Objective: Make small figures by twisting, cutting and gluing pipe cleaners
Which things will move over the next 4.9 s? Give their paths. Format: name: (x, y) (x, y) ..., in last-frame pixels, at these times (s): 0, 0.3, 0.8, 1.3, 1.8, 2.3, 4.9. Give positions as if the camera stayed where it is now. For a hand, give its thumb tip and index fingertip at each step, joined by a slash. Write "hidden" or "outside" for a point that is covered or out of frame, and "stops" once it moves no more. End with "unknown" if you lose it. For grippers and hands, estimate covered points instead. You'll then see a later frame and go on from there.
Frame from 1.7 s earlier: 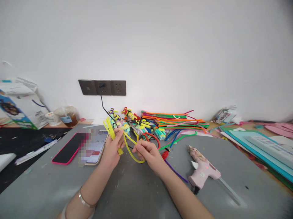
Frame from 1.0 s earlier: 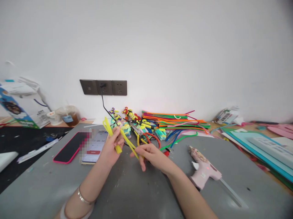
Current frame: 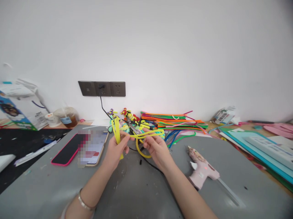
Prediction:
bunch of yellow pipe cleaners: (120, 135) (127, 138) (134, 139) (139, 146) (139, 147) (127, 137) (121, 129)
red and yellow scissors: (138, 134) (138, 134) (138, 134) (138, 134) (138, 134) (141, 137) (143, 142)
left hand: (132, 135)/(128, 137) (139, 143)/(135, 141) (142, 146)/(141, 146) (147, 156)/(141, 156) (146, 150)/(144, 156) (134, 137)/(138, 143) (123, 131)/(126, 135)
right hand: (146, 135)/(145, 134) (150, 133)/(146, 136) (148, 134)/(144, 143) (148, 133)/(146, 138) (145, 137)/(146, 142) (146, 145)/(146, 140) (145, 138)/(142, 157)

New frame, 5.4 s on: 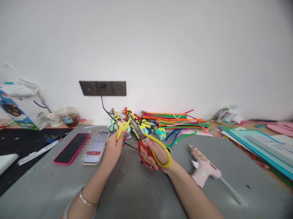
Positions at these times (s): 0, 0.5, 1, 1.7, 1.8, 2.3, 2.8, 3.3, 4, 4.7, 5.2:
bunch of yellow pipe cleaners: (122, 129) (122, 129) (123, 128) (131, 143) (134, 146) (137, 154) (140, 150) (141, 151) (143, 156) stops
red and yellow scissors: (144, 140) (144, 139) (154, 131) (144, 131) stops
short yellow pipe cleaner: hidden hidden hidden hidden hidden hidden hidden (141, 138) (143, 143) (146, 146) (148, 142)
left hand: (124, 131)/(127, 136) (124, 131)/(127, 136) (128, 131)/(129, 135) (140, 141)/(140, 142) (144, 145)/(142, 148) (146, 148)/(143, 155) (146, 146)/(144, 152) (140, 142)/(137, 146) (143, 146)/(141, 149) (149, 153)/(142, 158) (139, 139)/(135, 146)
right hand: (143, 137)/(145, 155) (143, 137)/(145, 155) (157, 128)/(147, 143) (144, 136)/(143, 137) (143, 137)/(141, 138) (141, 138)/(142, 142) (144, 136)/(144, 142) (147, 136)/(150, 142) (140, 139)/(137, 142) (144, 138)/(144, 145) (143, 140)/(142, 145)

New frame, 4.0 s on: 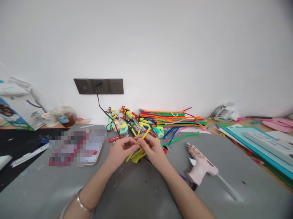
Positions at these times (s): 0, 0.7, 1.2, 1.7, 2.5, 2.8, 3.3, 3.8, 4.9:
short yellow pipe cleaner: (140, 142) (143, 145) (145, 141) (141, 149) (145, 136) (143, 137) (140, 138) (142, 137) (143, 141)
left hand: (140, 145)/(138, 148) (146, 153)/(139, 157) (136, 138)/(132, 146) (132, 134)/(130, 140) (137, 142)/(137, 143) (138, 141)/(139, 144) (144, 152)/(138, 154) (144, 149)/(135, 151) (139, 141)/(135, 144)
right hand: (137, 138)/(134, 141) (141, 137)/(141, 144) (140, 139)/(139, 144) (132, 146)/(132, 146) (140, 137)/(141, 141) (144, 135)/(144, 140) (140, 142)/(141, 144) (138, 143)/(139, 143) (140, 140)/(142, 142)

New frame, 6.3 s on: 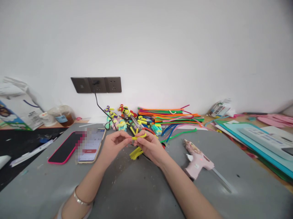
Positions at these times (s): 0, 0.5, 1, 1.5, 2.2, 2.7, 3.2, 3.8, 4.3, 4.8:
short yellow pipe cleaner: (138, 137) (138, 136) (139, 138) (136, 140) (134, 136) (133, 137) (133, 137) (133, 138) (133, 140) (134, 142)
left hand: (133, 139)/(130, 141) (136, 137)/(131, 144) (139, 143)/(137, 147) (139, 142)/(131, 148) (136, 138)/(131, 141) (134, 136)/(129, 140) (134, 137)/(129, 141) (133, 137)/(129, 142) (133, 140)/(132, 142) (134, 142)/(135, 142)
right hand: (137, 139)/(137, 138) (136, 137)/(136, 136) (135, 140)/(138, 142) (135, 138)/(137, 140) (137, 135)/(139, 138) (135, 137)/(138, 143) (137, 136)/(135, 138) (137, 137)/(138, 140) (136, 141)/(138, 146) (135, 143)/(137, 148)

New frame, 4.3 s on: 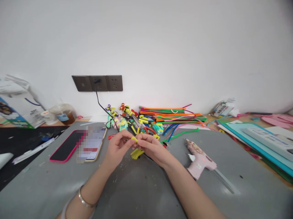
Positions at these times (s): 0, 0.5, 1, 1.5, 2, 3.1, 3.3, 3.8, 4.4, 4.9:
short yellow pipe cleaner: (135, 139) (135, 141) (137, 141) (137, 138) (135, 137) (134, 138) (134, 137) (135, 138) (133, 141) (135, 146)
left hand: (135, 139)/(133, 141) (135, 141)/(136, 141) (134, 140)/(134, 142) (134, 141)/(136, 144) (137, 140)/(135, 138) (133, 135)/(129, 133) (132, 133)/(127, 132) (134, 135)/(128, 135) (137, 146)/(129, 139) (138, 155)/(130, 146)
right hand: (137, 141)/(140, 145) (136, 143)/(138, 147) (142, 132)/(137, 136) (138, 136)/(138, 135) (138, 135)/(140, 138) (138, 135)/(139, 140) (138, 136)/(139, 141) (138, 134)/(141, 139) (136, 140)/(138, 144) (135, 148)/(137, 146)

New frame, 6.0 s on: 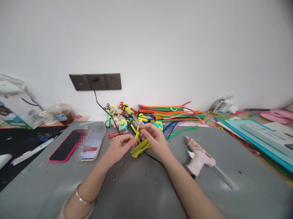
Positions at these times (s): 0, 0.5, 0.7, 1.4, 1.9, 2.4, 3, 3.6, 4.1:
bunch of yellow pipe cleaners: (140, 148) (140, 148) (140, 148) (140, 148) (140, 148) (140, 148) (140, 148) (140, 149) (146, 146)
short yellow pipe cleaner: (137, 136) (136, 137) (136, 136) (136, 136) (136, 136) (136, 137) (130, 132) (128, 135) (133, 139)
left hand: (138, 140)/(134, 149) (137, 137)/(133, 146) (137, 136)/(133, 146) (138, 137)/(132, 146) (136, 137)/(130, 146) (137, 139)/(136, 147) (133, 134)/(129, 132) (133, 136)/(132, 136) (138, 140)/(136, 141)
right hand: (141, 130)/(140, 130) (139, 135)/(137, 136) (139, 135)/(139, 138) (139, 135)/(139, 136) (137, 135)/(138, 136) (137, 136)/(137, 137) (136, 146)/(136, 149) (143, 131)/(144, 135) (169, 117)/(166, 133)

